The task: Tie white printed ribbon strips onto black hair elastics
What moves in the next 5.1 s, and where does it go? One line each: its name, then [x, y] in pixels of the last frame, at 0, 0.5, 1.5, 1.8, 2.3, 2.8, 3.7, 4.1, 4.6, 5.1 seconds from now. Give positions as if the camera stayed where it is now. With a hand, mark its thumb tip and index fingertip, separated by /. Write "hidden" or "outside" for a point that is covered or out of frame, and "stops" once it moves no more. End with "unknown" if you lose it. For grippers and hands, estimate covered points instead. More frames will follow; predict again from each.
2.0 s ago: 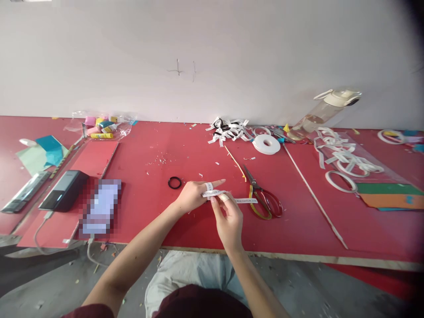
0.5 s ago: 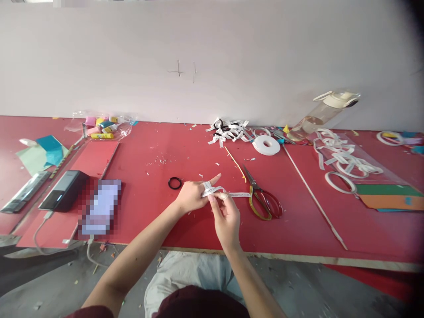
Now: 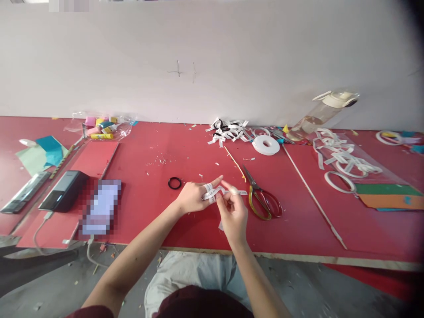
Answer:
white printed ribbon strip: [212, 192] [213, 195] [197, 188] [198, 188] [195, 185] [200, 186] [204, 187] [200, 183] [197, 179] [200, 183]
black hair elastic: hidden hidden [202, 202] [204, 203] [206, 201] [217, 221] [232, 223] [238, 202] [212, 197] [212, 197]
left hand: [215, 196]/[219, 177] [224, 207]/[223, 187] [209, 193]/[210, 166] [210, 193]/[213, 168] [206, 186]/[206, 162] [200, 178]/[202, 159] [207, 188]/[214, 177] [197, 175]/[212, 170] [192, 170]/[208, 167] [199, 173]/[215, 170]
right hand: [219, 195]/[221, 184] [227, 193]/[222, 190] [206, 194]/[203, 194] [201, 200]/[198, 198] [210, 203]/[212, 185] [217, 215]/[211, 214] [221, 211]/[216, 210] [237, 193]/[230, 183] [222, 194]/[218, 192] [193, 203]/[194, 210]

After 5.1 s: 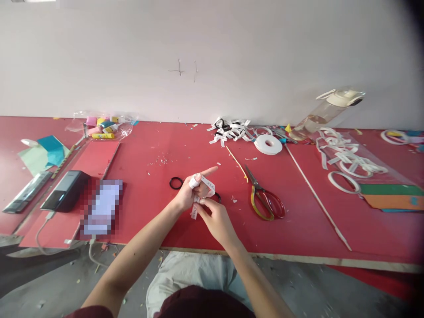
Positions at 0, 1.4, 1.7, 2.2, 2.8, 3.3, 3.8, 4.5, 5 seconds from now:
white printed ribbon strip: [202, 183] [211, 194] [212, 194] [201, 184] [200, 183] [208, 189] [209, 190] [204, 189] [199, 183]
left hand: [202, 173]/[217, 170] [224, 201]/[225, 179] [226, 206]/[224, 176] [207, 177]/[220, 170] [208, 177]/[219, 169] [219, 188]/[225, 173] [220, 193]/[224, 173] [210, 179]/[226, 177] [201, 171]/[222, 171]
right hand: [195, 203]/[196, 211] [220, 194]/[213, 188] [220, 194]/[217, 189] [202, 204]/[203, 203] [207, 204]/[207, 200] [215, 198]/[208, 202] [217, 202]/[209, 201] [216, 201]/[216, 195] [203, 205]/[202, 211]

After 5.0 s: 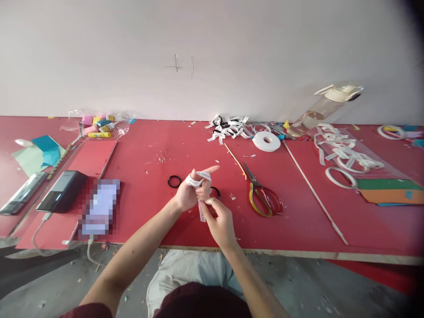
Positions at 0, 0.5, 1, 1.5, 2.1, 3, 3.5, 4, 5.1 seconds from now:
white printed ribbon strip: [197, 181] [208, 190] [218, 196] [202, 188] [195, 184] [204, 188] [197, 184] [205, 188] [203, 190]
left hand: [199, 169]/[220, 168] [220, 194]/[229, 184] [221, 206]/[228, 192] [219, 189]/[224, 175] [207, 182]/[216, 162] [218, 189]/[218, 167] [206, 180]/[210, 161] [215, 191]/[225, 177] [219, 186]/[225, 177]
right hand: [202, 203]/[201, 209] [219, 200]/[221, 190] [234, 194]/[228, 185] [210, 218]/[203, 216] [199, 204]/[194, 201] [207, 202]/[209, 209] [235, 199]/[237, 208] [214, 204]/[216, 193] [207, 199]/[206, 200]

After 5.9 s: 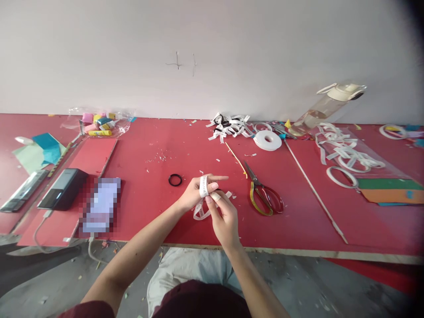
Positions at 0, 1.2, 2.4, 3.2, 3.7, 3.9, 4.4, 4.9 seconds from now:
white printed ribbon strip: [203, 188] [205, 190] [205, 189] [206, 191] [205, 190] [209, 194] [211, 192] [212, 189]
left hand: [219, 184]/[228, 179] [216, 180]/[231, 176] [215, 182]/[225, 169] [219, 192]/[225, 167] [217, 191]/[224, 167] [223, 199]/[230, 171] [225, 197]/[225, 166] [222, 198]/[225, 170]
right hand: [208, 198]/[203, 196] [209, 197]/[206, 195] [209, 200]/[208, 199] [209, 205]/[207, 201] [198, 219]/[189, 203] [212, 211]/[194, 209] [221, 202]/[215, 216] [215, 206]/[212, 199]

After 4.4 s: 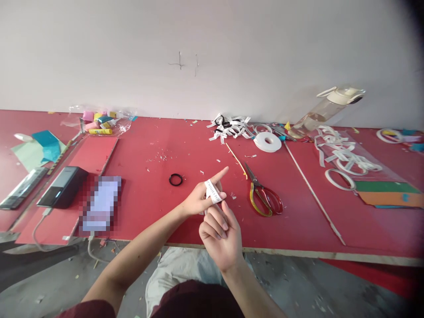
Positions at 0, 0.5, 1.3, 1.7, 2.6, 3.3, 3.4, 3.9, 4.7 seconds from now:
white printed ribbon strip: [213, 192] [213, 189] [213, 187] [213, 188] [222, 195] [213, 188] [213, 188] [215, 192] [204, 184]
left hand: [226, 197]/[227, 167] [223, 198]/[227, 170] [214, 200]/[227, 171] [211, 201]/[224, 173] [218, 202]/[227, 174] [225, 196]/[226, 169] [225, 196]/[227, 170] [227, 202]/[232, 176] [214, 185]/[222, 167]
right hand: [223, 202]/[216, 216] [216, 206]/[213, 198] [214, 196]/[214, 200] [213, 199]/[213, 199] [252, 182]/[232, 184] [217, 205]/[217, 193] [217, 205]/[219, 192] [223, 203]/[221, 194] [225, 195]/[222, 196]

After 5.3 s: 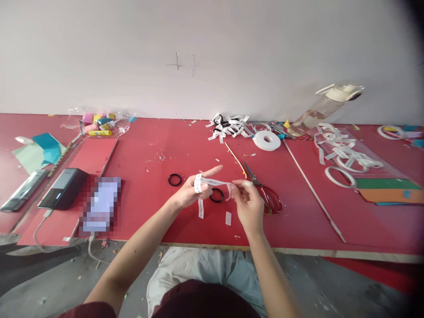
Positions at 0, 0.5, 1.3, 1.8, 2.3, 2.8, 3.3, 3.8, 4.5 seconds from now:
white printed ribbon strip: [202, 183] [200, 183] [201, 183] [199, 183] [200, 182] [204, 179] [216, 178] [217, 174] [224, 170]
black hair elastic: [217, 195] [215, 197] [213, 199] [211, 200] [216, 196] [225, 194] [232, 183] [223, 170] [206, 188]
left hand: [208, 185]/[221, 168] [209, 184]/[220, 167] [209, 184]/[221, 168] [209, 184]/[222, 168] [208, 184]/[220, 168] [207, 182]/[218, 165] [210, 182]/[219, 166] [215, 187]/[225, 174] [218, 185]/[223, 184]
right hand: [232, 186]/[231, 185] [212, 197]/[209, 197] [218, 197]/[213, 200] [207, 202]/[207, 198] [216, 197]/[217, 187] [225, 199]/[219, 194] [260, 176]/[255, 173] [271, 139]/[256, 140] [272, 144]/[257, 154]

